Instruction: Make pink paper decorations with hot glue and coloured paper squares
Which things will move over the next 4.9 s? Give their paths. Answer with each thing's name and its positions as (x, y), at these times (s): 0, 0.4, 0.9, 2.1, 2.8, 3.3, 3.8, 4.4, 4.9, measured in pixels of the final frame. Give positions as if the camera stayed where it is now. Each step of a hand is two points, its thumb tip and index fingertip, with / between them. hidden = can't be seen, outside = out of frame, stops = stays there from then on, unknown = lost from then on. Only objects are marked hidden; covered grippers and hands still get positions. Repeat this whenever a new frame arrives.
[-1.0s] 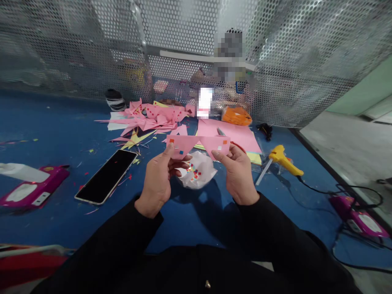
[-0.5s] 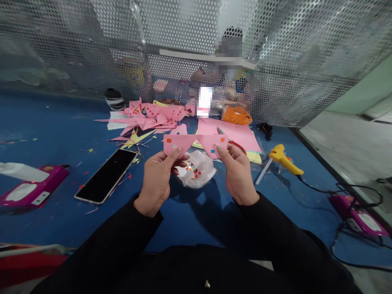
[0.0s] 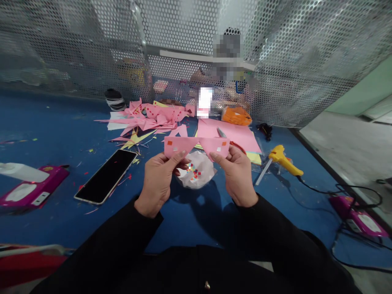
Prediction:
pink folded paper decoration with coloured squares: (197, 145) (203, 140) (204, 146) (159, 100) hidden hidden hidden hidden hidden
large pink paper triangle: hidden hidden hidden hidden hidden hidden hidden (217, 116) (228, 120)
left hand: (187, 151)/(183, 159) (163, 139)/(169, 147) (193, 143)/(194, 149) (153, 100)/(154, 99) (170, 112)/(168, 106) (209, 130)/(210, 124) unknown
right hand: (211, 153)/(214, 144) (216, 148)/(221, 139) (208, 153)/(214, 141) (214, 179)/(211, 168) (214, 180)/(211, 169) (225, 163)/(224, 154) (232, 151)/(230, 151) (234, 151)/(230, 152) (258, 134)/(239, 138)

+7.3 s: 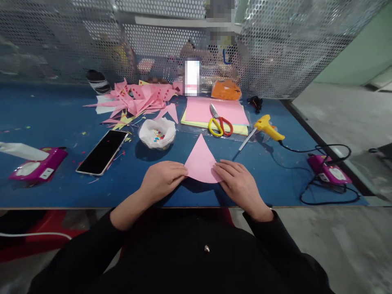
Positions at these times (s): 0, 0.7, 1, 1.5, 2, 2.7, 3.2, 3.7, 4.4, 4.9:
large pink paper triangle: (202, 163) (202, 156) (201, 159) (201, 156) stops
left hand: (187, 173)/(189, 174) (186, 173)/(187, 172) (187, 172)/(187, 174) (184, 168)/(183, 172) (183, 171)/(182, 171) (183, 167)/(180, 172) (183, 166)/(179, 172) (183, 166)/(179, 172) (188, 170)/(196, 164) (204, 189)/(208, 172)
right hand: (218, 175)/(212, 169) (217, 172)/(215, 174) (217, 175)/(216, 176) (219, 170)/(218, 174) (219, 170)/(220, 174) (219, 169)/(221, 173) stops

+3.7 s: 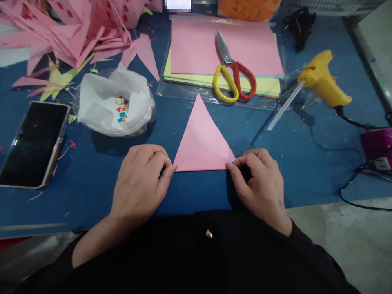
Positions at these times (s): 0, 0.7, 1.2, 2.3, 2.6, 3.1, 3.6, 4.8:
large pink paper triangle: (202, 141) (203, 142) (202, 141) (202, 144) (203, 146) (201, 136) (221, 147) (161, 152)
left hand: (173, 163)/(169, 171) (181, 173)/(194, 160) (207, 193)/(212, 166) (202, 195)/(203, 168) (176, 193)/(178, 171) (196, 173)/(199, 165) unknown
right hand: (231, 162)/(234, 169) (230, 162)/(234, 169) (230, 162)/(235, 167) (209, 208)/(212, 171) (231, 197)/(231, 169) (210, 171)/(204, 165) (244, 128)/(252, 151) (295, 105)/(273, 129)

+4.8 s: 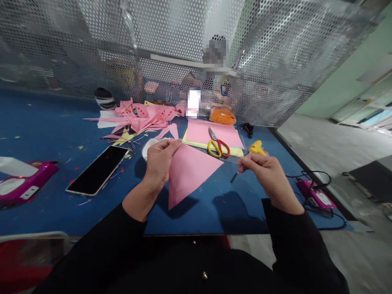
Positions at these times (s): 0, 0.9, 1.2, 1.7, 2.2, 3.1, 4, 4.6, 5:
large pink paper triangle: (189, 171) (199, 166) (199, 167) (200, 168) (196, 158) (196, 164) (198, 162) (197, 160) (200, 162)
scissors with red and yellow handles: (216, 143) (216, 143) (216, 142) (215, 141) (236, 144) (226, 157) (230, 155) (238, 152) (227, 157)
left hand: (185, 141)/(179, 149) (204, 160)/(199, 161) (203, 161)/(199, 160) (204, 161)/(202, 161) (200, 154)/(195, 152) (202, 153)/(194, 150) (204, 156)/(197, 152) (202, 156)/(195, 152) (206, 158)/(199, 155)
right hand: (237, 157)/(235, 167) (226, 155)/(233, 168) (222, 147)/(224, 145) (213, 142)/(216, 140) (226, 150)/(227, 143) (211, 159)/(215, 157) (218, 157)/(220, 148) (225, 153)/(228, 146) (212, 159)/(217, 152)

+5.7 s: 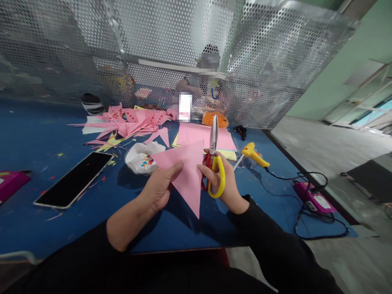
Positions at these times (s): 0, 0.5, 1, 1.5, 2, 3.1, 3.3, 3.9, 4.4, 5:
large pink paper triangle: (186, 169) (165, 155) (168, 157) (186, 165) (197, 168) (182, 174) (182, 174) (182, 178) stops
scissors with red and yellow handles: (213, 158) (199, 169) (196, 172) (212, 160) (223, 158) (207, 170) (207, 172) stops
left hand: (188, 160)/(184, 156) (165, 148)/(160, 147) (167, 150)/(163, 148) (184, 159)/(181, 156) (152, 146)/(143, 161) (178, 159)/(176, 156) (177, 159)/(178, 157) (180, 162)/(179, 160) stops
right hand: (198, 165)/(205, 154) (187, 181)/(193, 170) (186, 182)/(190, 173) (195, 170)/(206, 154) (211, 170)/(216, 151) (198, 180)/(202, 160) (197, 182)/(201, 163) (195, 184)/(200, 165) (194, 185)/(200, 167) (195, 184)/(201, 169)

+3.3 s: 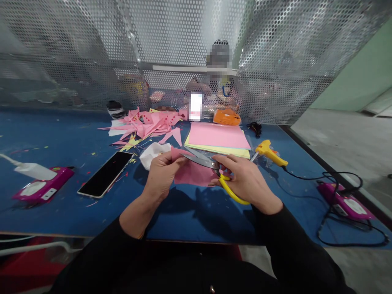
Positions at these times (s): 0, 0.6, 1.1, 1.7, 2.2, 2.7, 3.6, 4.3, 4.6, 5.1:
large pink paper triangle: (194, 171) (194, 174) (194, 176) (194, 176) (192, 177) (194, 177) (193, 195) (190, 171) (195, 158) (183, 163)
scissors with red and yellow handles: (218, 169) (217, 170) (217, 171) (217, 171) (217, 171) (232, 157) (210, 159) (230, 145) (235, 143) (243, 151)
left hand: (189, 157)/(190, 155) (192, 159)/(191, 157) (194, 159)/(191, 157) (194, 159)/(190, 157) (194, 157)/(190, 155) (192, 155)/(189, 158) (206, 174)/(205, 179) (179, 136)/(179, 135) (192, 145)/(189, 146) (188, 145)/(182, 147)
right hand: (208, 179)/(212, 161) (206, 180)/(211, 163) (205, 181)/(211, 164) (206, 180)/(212, 167) (206, 180)/(213, 166) (218, 163)/(223, 157) (205, 167)/(200, 151) (216, 156)/(216, 144) (220, 152)/(222, 139) (230, 154)/(225, 147)

